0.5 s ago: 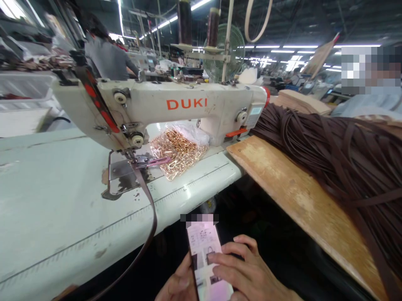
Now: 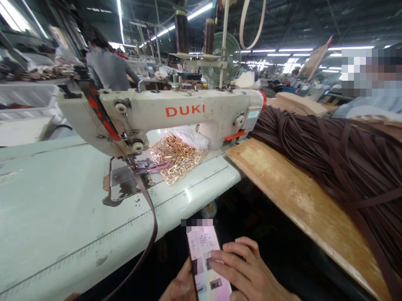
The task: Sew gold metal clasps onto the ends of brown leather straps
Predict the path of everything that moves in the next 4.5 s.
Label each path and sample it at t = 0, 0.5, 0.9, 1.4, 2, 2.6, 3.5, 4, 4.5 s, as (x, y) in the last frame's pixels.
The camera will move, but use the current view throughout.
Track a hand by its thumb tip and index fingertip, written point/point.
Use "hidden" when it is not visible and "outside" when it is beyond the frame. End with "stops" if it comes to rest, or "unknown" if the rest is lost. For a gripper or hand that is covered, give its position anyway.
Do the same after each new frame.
right hand: outside/(215, 266) (223, 294)/(213, 261) (223, 290)/(213, 262) (223, 296)/(213, 265) outside/(208, 279) outside/(206, 282) (214, 297)/(211, 277) (215, 291)/(211, 275) (216, 297)/(211, 276)

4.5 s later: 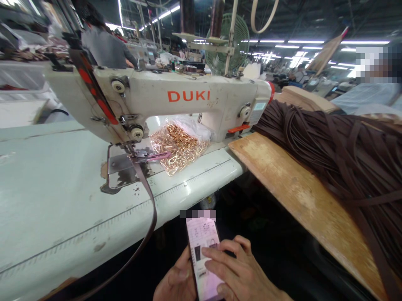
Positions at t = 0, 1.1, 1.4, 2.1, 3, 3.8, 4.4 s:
right hand: (215, 286)/(210, 265) (224, 279)/(217, 261) (223, 278)/(216, 261) (228, 275)/(219, 258) (214, 295)/(207, 272) (227, 277)/(221, 266) (231, 271)/(224, 265)

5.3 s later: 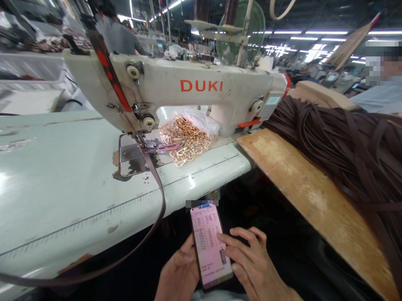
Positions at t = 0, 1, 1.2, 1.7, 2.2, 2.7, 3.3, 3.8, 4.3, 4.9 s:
right hand: (231, 266)/(225, 256) (235, 265)/(228, 258) (235, 265)/(228, 258) (236, 265)/(229, 259) (236, 266)/(229, 260) (236, 263)/(229, 259) (230, 267)/(223, 259) (227, 268)/(220, 260) (222, 268)/(217, 262) (227, 270)/(219, 260)

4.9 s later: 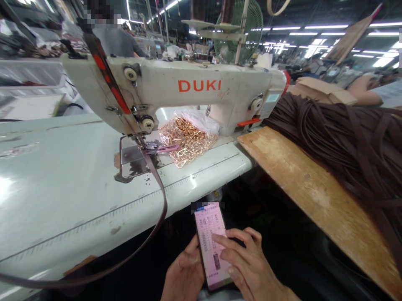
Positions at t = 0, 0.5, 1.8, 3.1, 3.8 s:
right hand: (230, 269)/(222, 259) (231, 266)/(225, 257) (228, 265)/(222, 259) (222, 265)/(218, 260) (221, 266)/(217, 261)

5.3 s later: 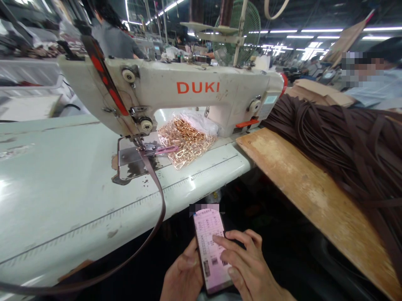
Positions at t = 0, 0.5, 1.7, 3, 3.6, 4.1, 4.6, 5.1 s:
left hand: (194, 260)/(207, 231) (196, 260)/(209, 231) (197, 262)/(211, 233) (200, 255)/(209, 229) stops
right hand: (231, 270)/(223, 263) (232, 275)/(225, 261) (231, 271)/(224, 261) (232, 257)/(223, 248) (225, 255)/(216, 235) (225, 255)/(215, 236) (222, 263)/(213, 243) (215, 268)/(207, 248)

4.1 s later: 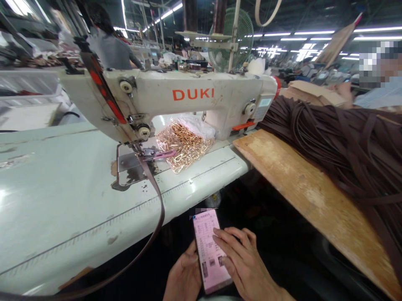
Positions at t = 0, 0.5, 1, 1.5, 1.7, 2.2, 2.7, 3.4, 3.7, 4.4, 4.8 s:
right hand: (224, 258)/(214, 239) (221, 265)/(212, 246) (214, 270)/(207, 251) (209, 271)/(201, 252) (209, 271)/(201, 253) (208, 274)/(201, 253) (222, 271)/(211, 256) (226, 265)/(216, 253) (227, 264)/(217, 252) (223, 263)/(215, 254) (215, 270)/(210, 258)

